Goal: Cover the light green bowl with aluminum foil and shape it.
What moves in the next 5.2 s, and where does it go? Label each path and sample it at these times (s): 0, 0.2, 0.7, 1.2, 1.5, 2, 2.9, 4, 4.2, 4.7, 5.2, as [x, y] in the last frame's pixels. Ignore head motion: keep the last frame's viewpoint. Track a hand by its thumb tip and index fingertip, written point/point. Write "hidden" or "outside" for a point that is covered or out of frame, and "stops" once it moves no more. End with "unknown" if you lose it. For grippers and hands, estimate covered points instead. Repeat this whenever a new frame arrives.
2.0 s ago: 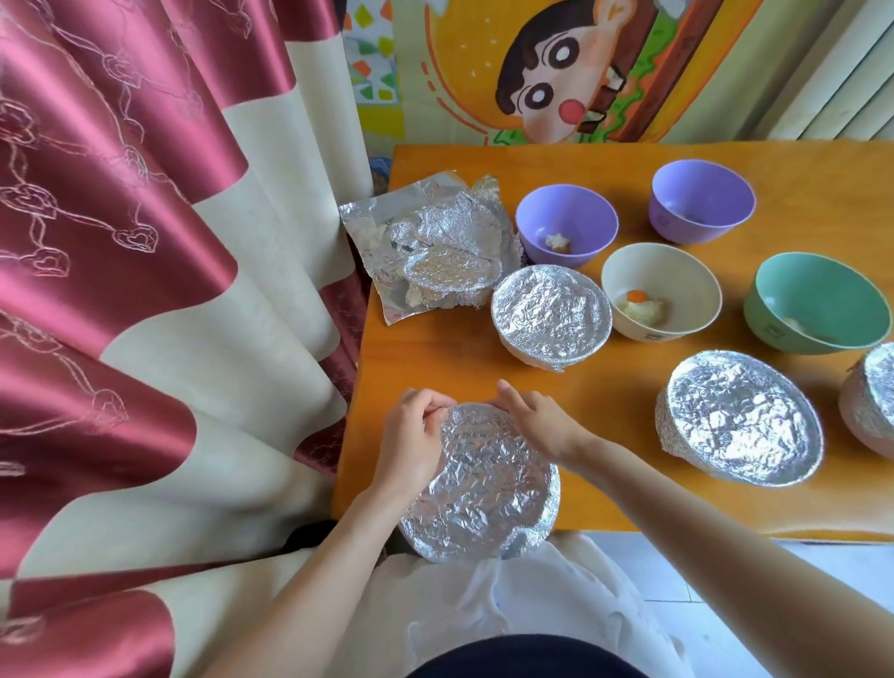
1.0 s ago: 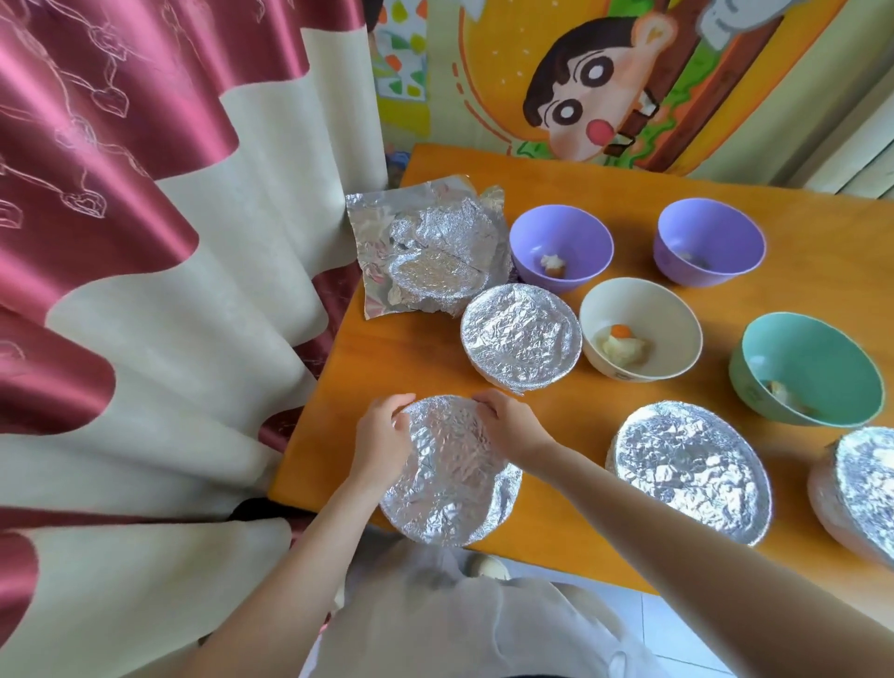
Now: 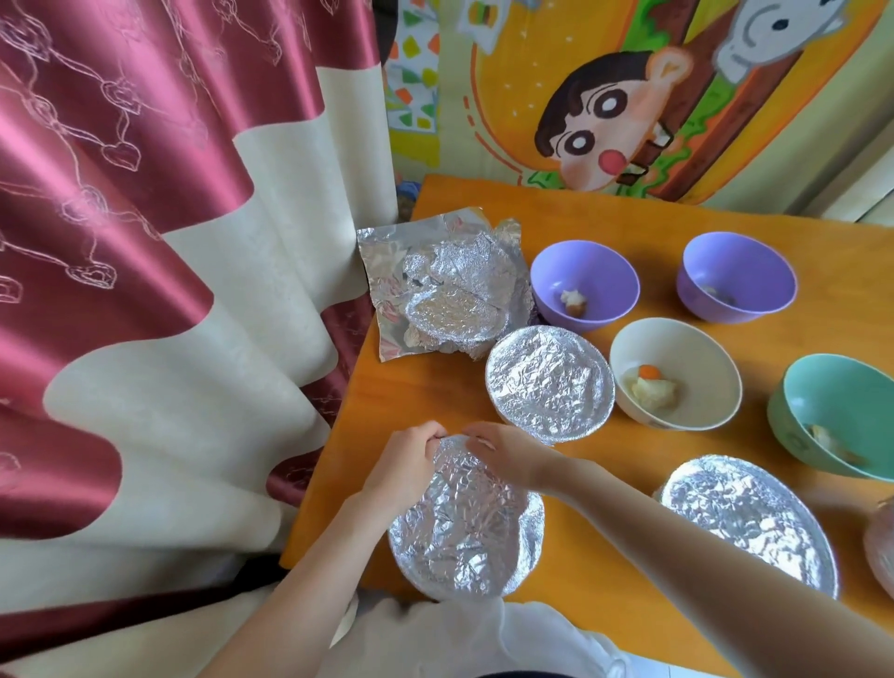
foil-covered light green bowl: [467, 519] [472, 521] [483, 523] [486, 524] [488, 525] [477, 519] [477, 519] [492, 526] [478, 518] [455, 514] [456, 521]
left hand: [434, 436]/[448, 434] [442, 439]/[452, 443] [464, 437]/[472, 441] [473, 432]/[483, 438] [476, 436]/[485, 441] [457, 435]/[465, 440] [445, 440]/[459, 425] [459, 444]/[478, 436] [439, 441]/[456, 435] [456, 427]/[468, 430] [456, 432]/[466, 440]
right hand: [467, 438]/[459, 436] [475, 428]/[491, 456] [467, 416]/[491, 467] [456, 402]/[465, 456] [472, 397]/[475, 439] [484, 409]/[475, 437] [493, 455]/[479, 439] [487, 407]/[478, 444] [488, 415]/[479, 427] [516, 456]/[512, 469] [517, 459]/[514, 465]

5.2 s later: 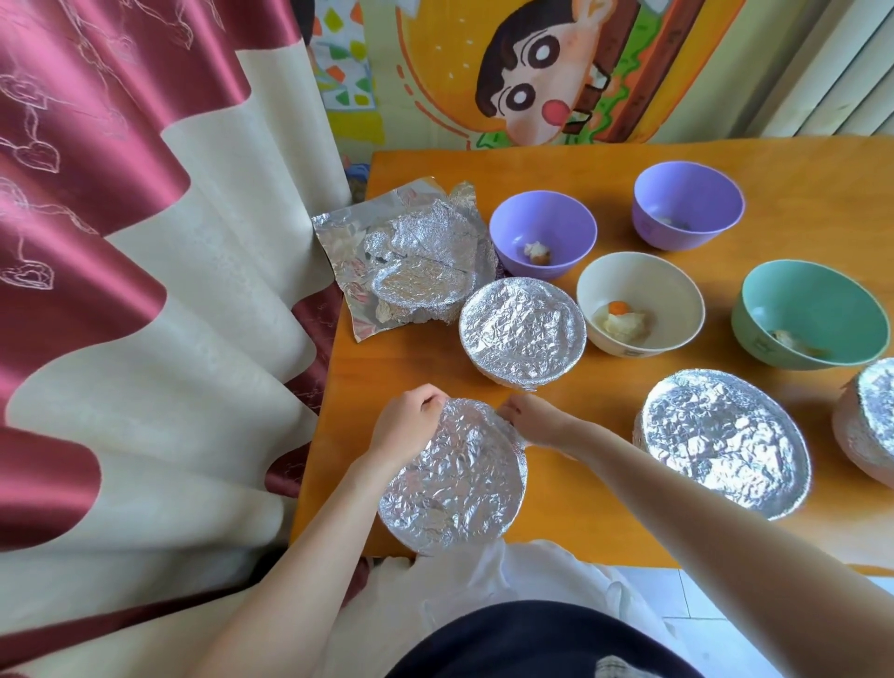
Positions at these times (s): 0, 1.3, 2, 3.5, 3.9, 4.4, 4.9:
foil-covered light green bowl: [453, 477] [461, 478] [467, 477] [477, 478] [480, 473] [466, 472] [463, 480]
left hand: [438, 392]/[450, 399] [432, 400]/[444, 404] [443, 397]/[458, 397] [472, 398]/[476, 402] [477, 389]/[481, 390] [453, 395]/[457, 396] [449, 402]/[451, 405]
right hand: [502, 408]/[501, 416] [488, 401]/[479, 419] [482, 397]/[490, 412] [460, 357]/[476, 406] [453, 341]/[462, 393] [468, 357]/[457, 390] [465, 377]/[486, 414]

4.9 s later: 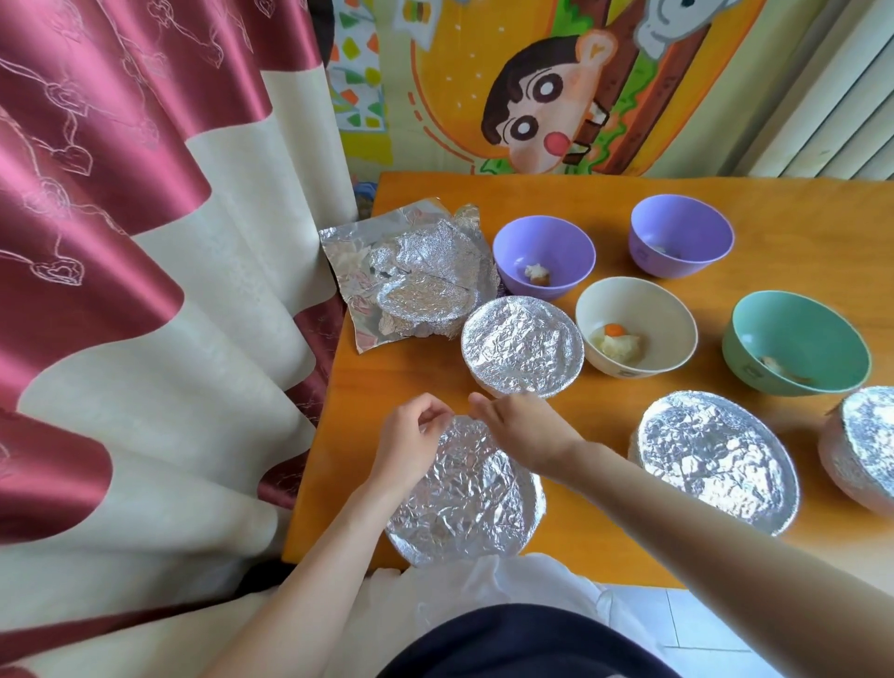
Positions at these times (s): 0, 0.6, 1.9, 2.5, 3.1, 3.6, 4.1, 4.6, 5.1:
foil-covered light green bowl: [464, 492] [453, 483] [473, 494] [460, 487] [443, 485] [452, 493] [461, 486] [473, 479] [473, 482]
left hand: [452, 415]/[454, 417] [398, 423]/[407, 406] [471, 420]/[482, 417] [437, 405]/[451, 403] [402, 418]/[411, 413] [413, 419]/[421, 415] [429, 409]/[440, 412] [451, 400]/[457, 398] [449, 406]/[459, 406]
right hand: [470, 389]/[487, 427] [483, 404]/[464, 402] [474, 374]/[472, 426] [472, 383]/[488, 433] [460, 413]/[453, 413] [457, 408]/[475, 437] [466, 377]/[478, 419] [479, 358]/[479, 403] [477, 371]/[474, 409]

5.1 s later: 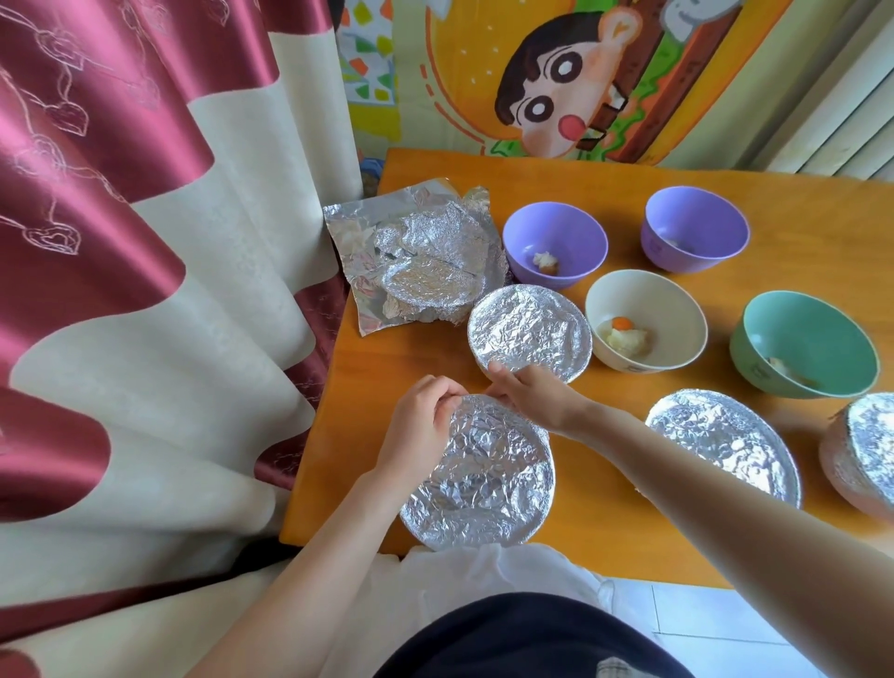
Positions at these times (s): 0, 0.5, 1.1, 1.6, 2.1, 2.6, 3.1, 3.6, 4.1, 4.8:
foil-covered light green bowl: [476, 472] [478, 474] [489, 481] [488, 473] [478, 472] [450, 465] [464, 479] [479, 481] [486, 480] [497, 478]
left hand: [454, 395]/[464, 395] [460, 396]/[470, 396] [477, 403]/[487, 401] [475, 395]/[483, 390] [459, 396]/[469, 387] [396, 401]/[405, 399] [424, 403]/[436, 411] [449, 401]/[451, 418] [460, 402]/[458, 420] [475, 399]/[474, 415]
right hand: [485, 361]/[479, 398] [488, 362]/[473, 405] [490, 353]/[479, 401] [486, 342]/[467, 394] [483, 358]/[484, 400] [476, 390]/[467, 388] [482, 398]/[483, 413] [488, 380]/[482, 408] [483, 365]/[465, 401] [480, 354]/[470, 399]

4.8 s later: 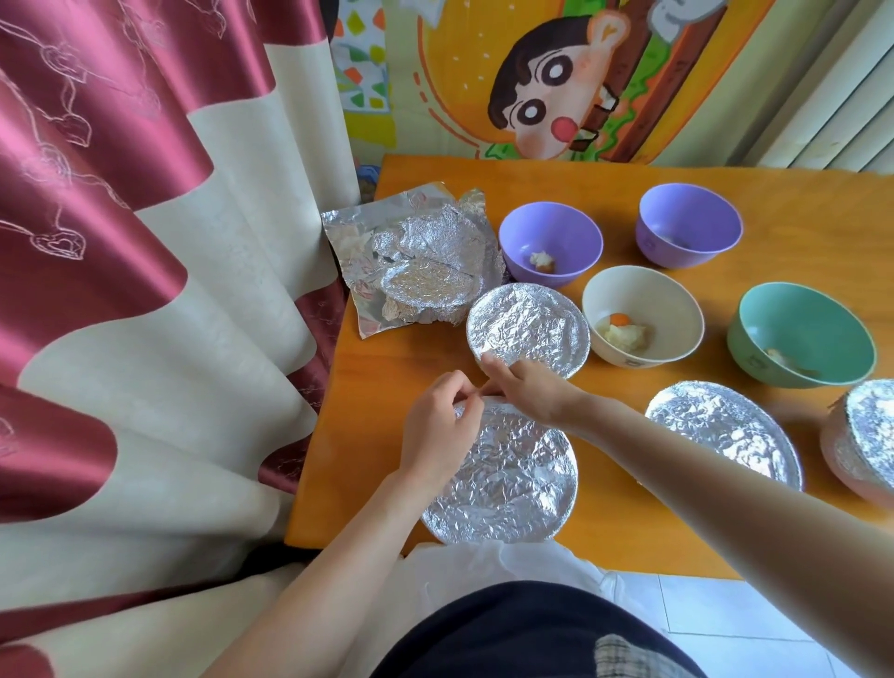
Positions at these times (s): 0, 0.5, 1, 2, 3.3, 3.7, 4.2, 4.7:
foil-covered light green bowl: [499, 472] [494, 470] [491, 473] [451, 471] [480, 467] [488, 467] [493, 469] [500, 474]
left hand: [474, 395]/[474, 410] [463, 391]/[462, 410] [459, 394]/[458, 411] [396, 403]/[403, 414] [445, 395]/[456, 383] [456, 393]/[473, 389] [475, 395]/[485, 396] [488, 402]/[498, 394]
right hand: [479, 351]/[470, 396] [486, 348]/[494, 394] [462, 356]/[468, 397] [467, 369]/[464, 400] [476, 378]/[487, 408] [484, 356]/[471, 384] [488, 359]/[490, 398] [491, 353]/[485, 403]

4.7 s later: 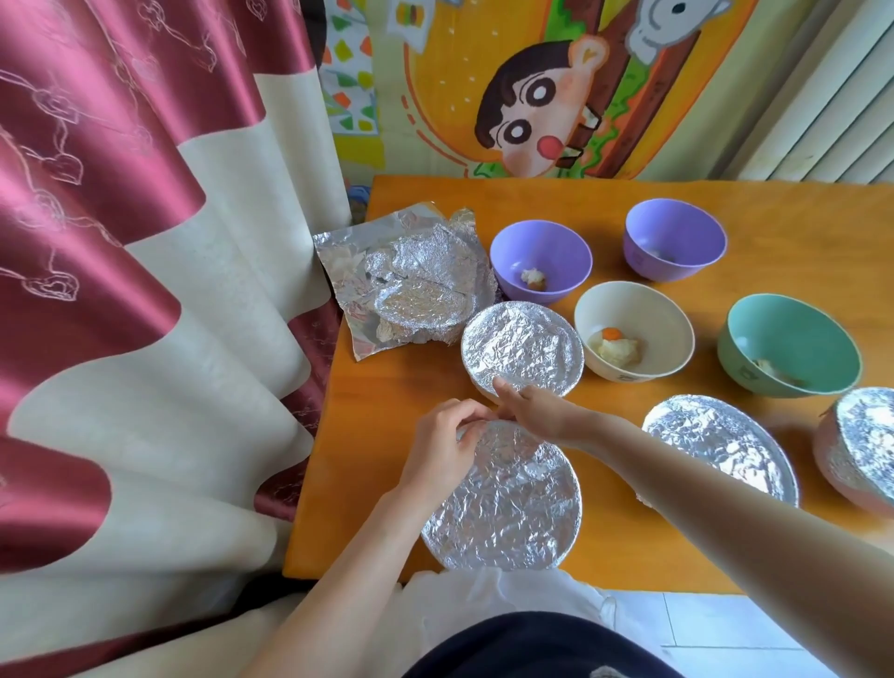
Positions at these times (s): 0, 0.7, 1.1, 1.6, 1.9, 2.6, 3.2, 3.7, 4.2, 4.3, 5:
foil-covered light green bowl: [500, 496] [497, 491] [500, 495] [508, 492] [514, 497] [502, 495] [485, 491] [466, 491] [453, 490] [452, 493] [475, 501]
left hand: [486, 424]/[495, 415] [481, 414]/[481, 411] [476, 420]/[482, 419] [493, 418]/[493, 420] [505, 421]/[505, 421] [475, 420]/[475, 425] [447, 418]/[448, 426] [414, 427]/[419, 433] [405, 410]/[412, 416] [413, 411]/[429, 412] [446, 419]/[469, 421]
right hand: [486, 375]/[482, 424] [485, 379]/[479, 417] [489, 390]/[495, 426] [511, 388]/[506, 419] [502, 388]/[528, 435] [507, 380]/[482, 422] [477, 379]/[467, 403] [474, 426]/[472, 423] [464, 419]/[459, 418] [456, 417]/[458, 425] [456, 385]/[465, 427]

